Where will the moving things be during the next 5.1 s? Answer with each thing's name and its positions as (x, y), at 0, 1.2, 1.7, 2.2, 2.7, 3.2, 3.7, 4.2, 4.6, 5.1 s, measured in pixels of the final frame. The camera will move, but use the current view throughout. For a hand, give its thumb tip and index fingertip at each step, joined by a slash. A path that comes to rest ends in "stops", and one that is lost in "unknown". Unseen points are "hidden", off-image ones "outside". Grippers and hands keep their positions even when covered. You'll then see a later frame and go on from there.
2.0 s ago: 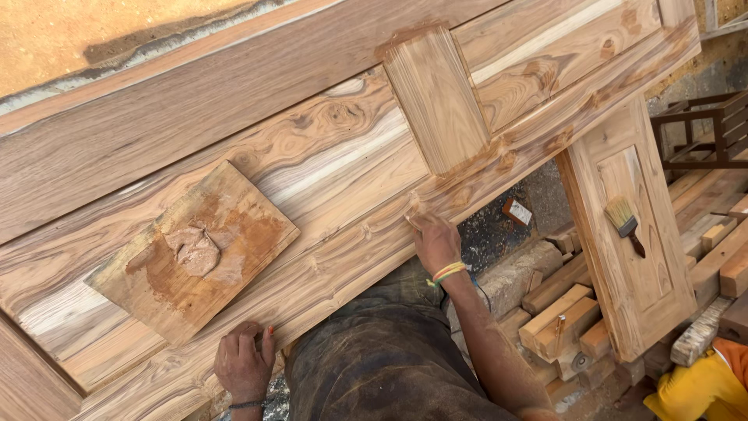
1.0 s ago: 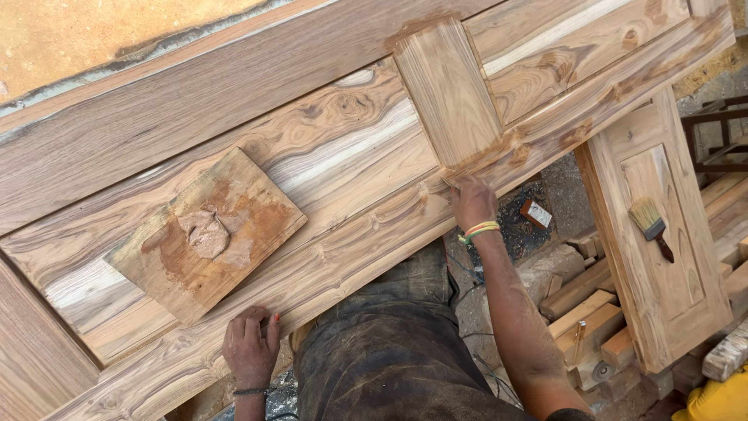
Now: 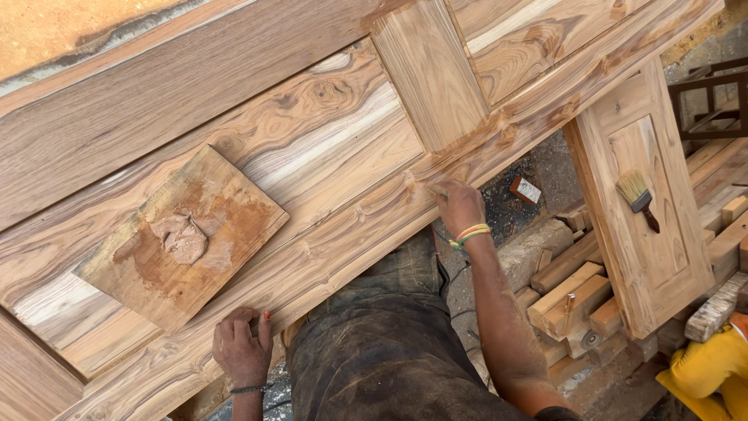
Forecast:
wooden board with a lump of putty: (182, 237) (182, 237) (182, 237) (205, 245) (199, 242) (202, 234) (192, 231) (150, 188) (74, 160) (72, 121)
small flat putty scraper: (437, 192) (404, 226) (280, 242) (235, 255) (237, 251) (266, 244) (368, 196) (418, 145) (432, 159) (443, 132)
left hand: (265, 311)/(252, 315) (273, 308)/(261, 309) (240, 309)/(177, 316) (240, 295)/(182, 292) (234, 292)/(173, 290) (232, 283)/(173, 281) (215, 280)/(160, 283) (188, 249)/(128, 256) (144, 226)/(77, 241) (208, 96)/(193, 94)
right hand: (439, 196)/(437, 187) (407, 229)/(405, 217) (282, 241)/(266, 237) (250, 252)/(221, 257) (259, 246)/(229, 257) (275, 237)/(269, 240) (367, 193)/(364, 183) (424, 148)/(418, 137) (437, 159)/(433, 150) (454, 134)/(447, 123)

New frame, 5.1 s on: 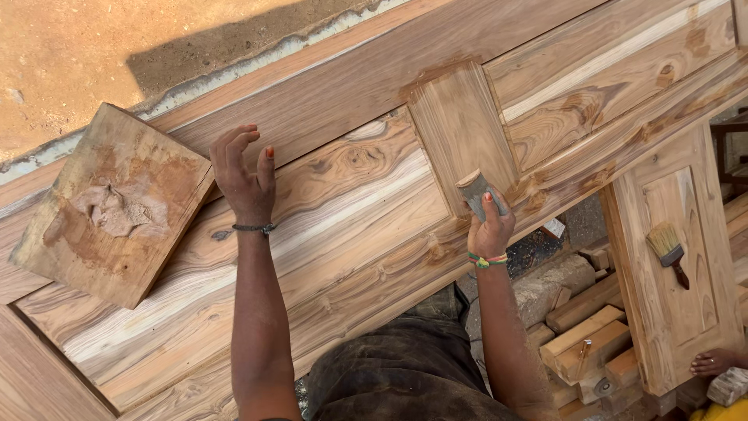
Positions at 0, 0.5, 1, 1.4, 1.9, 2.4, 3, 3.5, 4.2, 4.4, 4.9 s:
small flat putty scraper: (478, 193) (403, 153) (372, 174) (419, 125) (368, 165) (372, 149) (391, 167) (393, 186) (358, 141) (340, 174) (389, 130)
left hand: (271, 145)/(257, 140) (305, 93)/(288, 87) (314, 87)/(299, 82) (315, 88)/(302, 84) (314, 87)/(300, 85) (312, 84)/(297, 83) stops
right hand: (489, 197)/(482, 185) (409, 167)/(407, 151) (373, 183)/(365, 161) (423, 130)/(421, 123) (371, 172)/(369, 158) (381, 154)/(367, 138) (403, 171)/(387, 160) (400, 194)/(388, 176) (360, 154)/(360, 136) (345, 183)/(338, 168) (390, 138)/(387, 127)

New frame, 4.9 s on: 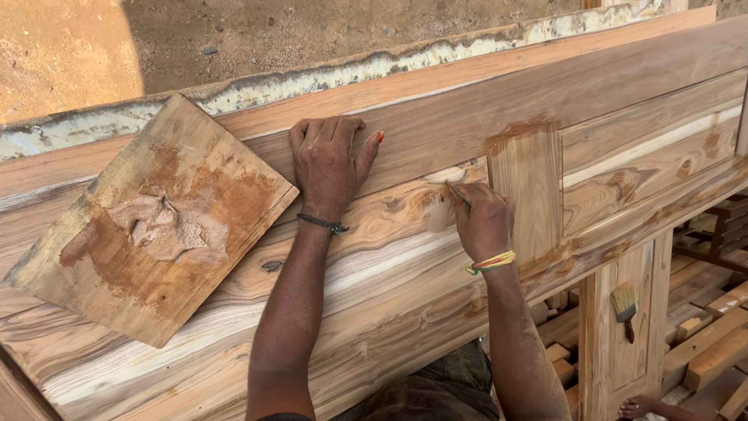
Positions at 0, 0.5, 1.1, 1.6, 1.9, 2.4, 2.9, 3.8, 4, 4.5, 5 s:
small flat putty scraper: (457, 193) (451, 217) (416, 244) (453, 227) (466, 255) (458, 213) (471, 219) (477, 191) (463, 212) (480, 193) (443, 247)
left hand: (379, 138)/(356, 130) (375, 134)/(354, 129) (378, 137)/(356, 129) (385, 136)/(365, 127) (392, 135)/(371, 126) (403, 138)/(380, 129) (403, 136)/(380, 127) (406, 132)/(384, 123) (402, 131)/(380, 122) (404, 131)/(381, 122) (403, 125)/(380, 117)
right hand: (458, 203)/(455, 188) (456, 224)/(451, 212) (419, 252)/(415, 237) (456, 236)/(450, 219) (478, 265)/(465, 246) (466, 223)/(455, 204) (476, 222)/(466, 210) (483, 197)/(476, 183) (467, 216)/(455, 205) (484, 194)/(476, 186) (445, 252)/(435, 238)

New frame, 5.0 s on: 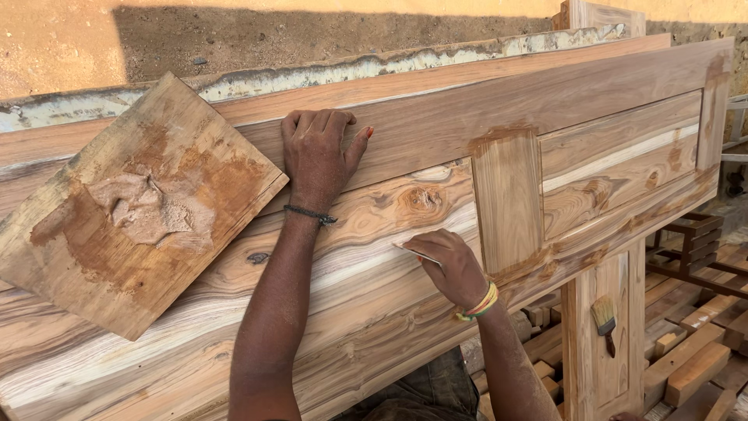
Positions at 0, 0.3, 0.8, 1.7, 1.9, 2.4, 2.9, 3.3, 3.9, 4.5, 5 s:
small flat putty scraper: (416, 253) (422, 241) (444, 209) (472, 247) (436, 261) (457, 244) (410, 278) (463, 184) (453, 279) (438, 316) (468, 262)
left hand: (371, 131)/(349, 124) (370, 129)/(348, 121) (371, 134)/(349, 127) (369, 131)/(347, 123) (370, 131)/(348, 123) (368, 132)/(346, 124) (363, 132)/(340, 125) (361, 135)/(339, 127) (358, 123)/(338, 122) (285, 301)/(271, 298) outside
right hand: (419, 258)/(408, 244) (430, 247)/(422, 230) (453, 218)/(448, 202) (474, 249)/(471, 232) (445, 269)/(436, 248) (458, 249)/(457, 234) (416, 288)/(409, 272) (471, 192)/(462, 178) (456, 281)/(447, 265) (442, 324)/(433, 300) (472, 269)/(471, 257)

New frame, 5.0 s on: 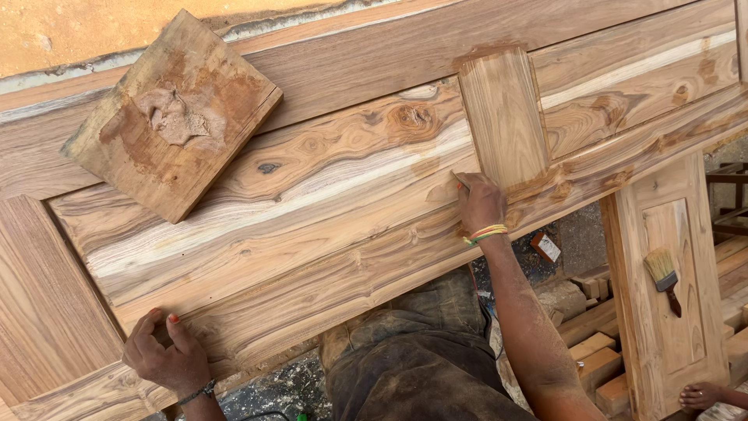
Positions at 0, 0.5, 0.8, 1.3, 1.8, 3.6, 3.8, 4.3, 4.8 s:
small flat putty scraper: (458, 179) (413, 217) (464, 162) (433, 200) (468, 170) (451, 234) (451, 253) (466, 231) (411, 159)
left hand: (171, 313)/(165, 318) (178, 319)/(172, 325) (173, 321)/(166, 328) (175, 319)/(168, 329) (184, 312)/(176, 322) (170, 317)/(160, 338) (178, 313)/(166, 333) (94, 325)/(75, 339) outside
right hand: (461, 184)/(461, 175) (417, 223)/(415, 210) (465, 169)/(462, 160) (434, 206)/(437, 194) (464, 178)/(461, 168) (461, 235)/(446, 224) (458, 256)/(446, 241) (472, 234)/(464, 221) (413, 160)/(410, 148)

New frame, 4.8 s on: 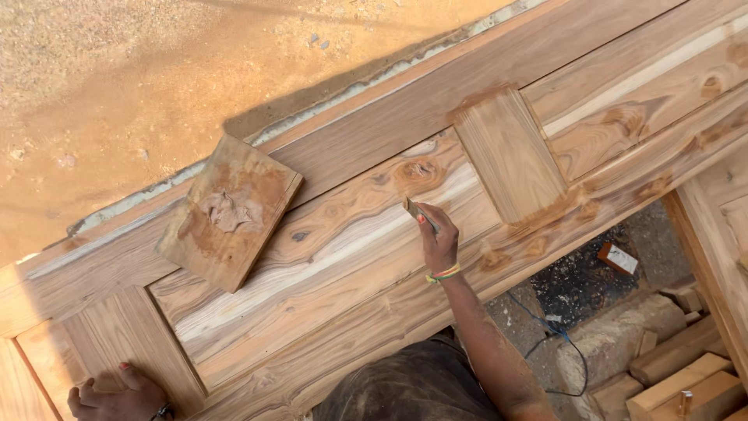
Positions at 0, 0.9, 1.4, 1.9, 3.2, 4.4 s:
small flat putty scraper: (417, 212) (368, 174) (393, 166) (364, 197) (402, 163) (343, 187)
right hand: (418, 213)/(416, 202) (378, 182)/(371, 168) (395, 171)/(395, 159) (370, 198)/(367, 188) (405, 170)/(409, 162) (351, 192)/(333, 182)

